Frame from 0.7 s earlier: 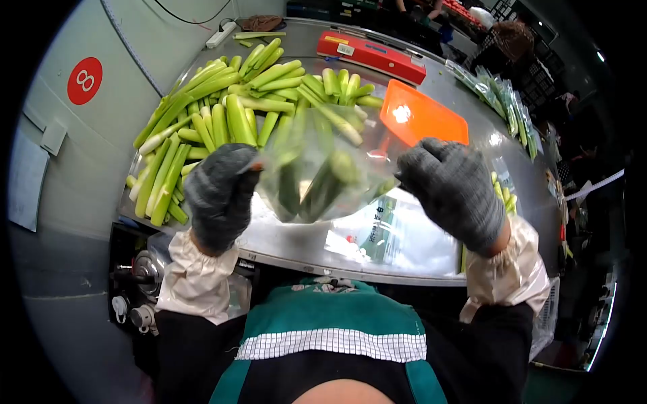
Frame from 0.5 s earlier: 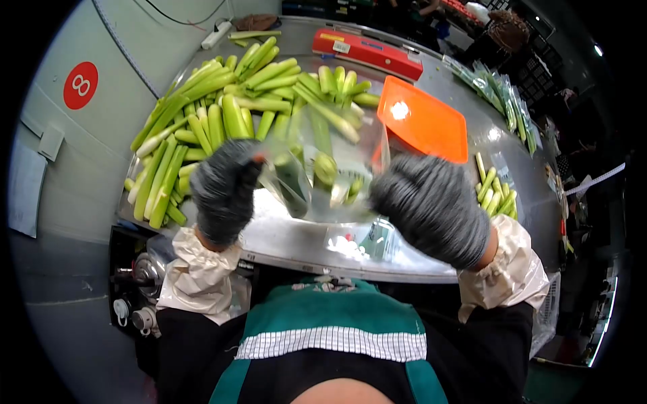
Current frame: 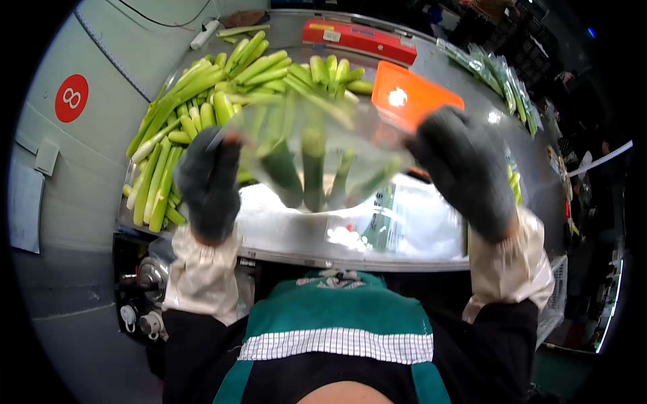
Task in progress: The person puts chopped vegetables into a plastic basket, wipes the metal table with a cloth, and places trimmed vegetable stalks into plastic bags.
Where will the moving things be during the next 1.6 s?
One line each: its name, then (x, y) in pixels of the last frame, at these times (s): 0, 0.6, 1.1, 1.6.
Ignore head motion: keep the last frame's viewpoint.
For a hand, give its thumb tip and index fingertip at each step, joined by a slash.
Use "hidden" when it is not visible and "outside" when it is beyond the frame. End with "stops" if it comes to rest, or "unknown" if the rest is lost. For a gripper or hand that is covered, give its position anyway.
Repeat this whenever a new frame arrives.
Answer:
clear plastic bag of green stalks: (318, 160) (329, 156) (330, 166) (333, 157)
left hand: (241, 134)/(237, 123) (268, 112)/(271, 110) (310, 131)/(304, 112) (321, 132)/(323, 109)
right hand: (401, 126)/(425, 133) (405, 135)/(416, 135) (401, 143)/(404, 125) (401, 105)/(404, 99)

